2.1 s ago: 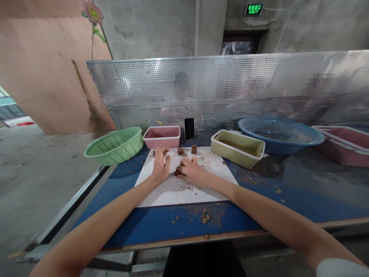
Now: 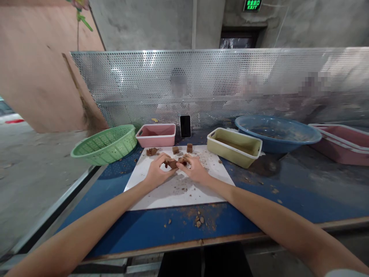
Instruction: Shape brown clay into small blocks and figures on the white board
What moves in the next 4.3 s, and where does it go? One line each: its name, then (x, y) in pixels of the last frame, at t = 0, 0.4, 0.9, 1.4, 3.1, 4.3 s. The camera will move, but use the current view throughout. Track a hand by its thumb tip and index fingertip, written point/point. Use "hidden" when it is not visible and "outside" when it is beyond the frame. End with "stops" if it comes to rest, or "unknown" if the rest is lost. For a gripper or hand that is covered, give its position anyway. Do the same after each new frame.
right hand: (178, 163)/(179, 167) (179, 161)/(180, 165) (179, 159)/(180, 165) (180, 160)/(181, 164) (211, 135)/(222, 139) (181, 166)/(174, 162)

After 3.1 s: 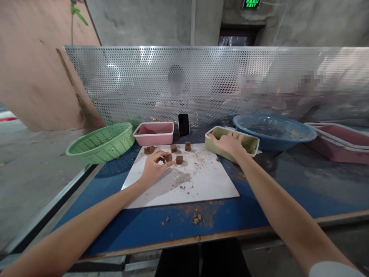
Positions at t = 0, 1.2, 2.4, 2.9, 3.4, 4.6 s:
small brown clay lump: (168, 158) (170, 161) (172, 164) (172, 164) (169, 161) (175, 164)
left hand: (175, 162)/(172, 156) (176, 165)/(174, 161) (177, 167)/(176, 164) (177, 168)/(177, 164) (176, 165)/(174, 161) (174, 165)/(177, 152)
right hand: (209, 133)/(219, 137) (179, 164)/(172, 160) (178, 160)/(178, 165) (179, 159)/(178, 163) (178, 165)/(171, 161) (174, 170)/(172, 160)

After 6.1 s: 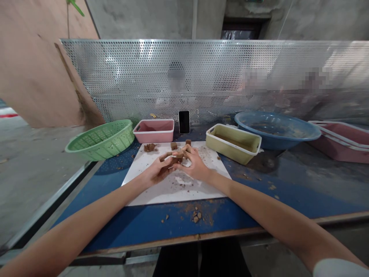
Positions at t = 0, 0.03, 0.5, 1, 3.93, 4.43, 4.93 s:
small brown clay lump: (175, 162) (175, 162) (176, 161) (171, 159) (169, 160) (169, 159) (166, 162)
left hand: (172, 158)/(176, 153) (173, 158)/(176, 154) (174, 158)/(175, 154) (171, 155)/(171, 153) stops

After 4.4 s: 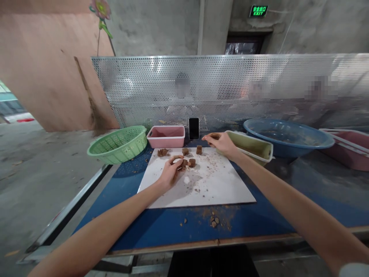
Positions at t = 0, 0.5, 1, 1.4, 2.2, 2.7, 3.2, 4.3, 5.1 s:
small brown clay lump: (184, 163) (182, 166) (183, 171) (183, 171) (182, 168) (182, 168) (179, 169) (177, 164) (182, 166)
left hand: (186, 159)/(183, 158) (184, 158)/(184, 160) (188, 159)/(187, 163) (187, 158)/(186, 161) (187, 158)/(181, 159) (187, 159)/(181, 160) (185, 154)/(175, 164) (180, 153)/(181, 154) (183, 154)/(184, 155)
right hand: (204, 137)/(203, 141) (183, 167)/(182, 163) (183, 168)/(187, 164) (184, 168)/(185, 161) (189, 158)/(185, 159) (190, 156)/(186, 159) (191, 155)/(187, 159) (191, 156)/(187, 160) (188, 160)/(186, 159)

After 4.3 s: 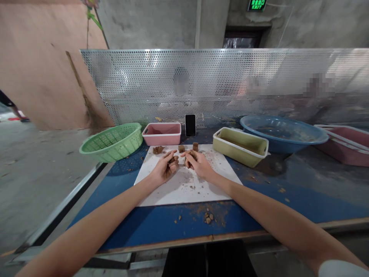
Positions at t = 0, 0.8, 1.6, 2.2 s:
small brown clay lump: (172, 162) (177, 163) (187, 157) (188, 162)
right hand: (185, 153)/(181, 157) (182, 157)/(181, 156) (183, 157)/(179, 157) (183, 156)/(190, 167)

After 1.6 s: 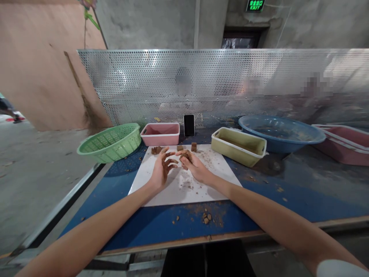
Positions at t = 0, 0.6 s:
right hand: (181, 157)/(177, 157) (181, 156)/(188, 167)

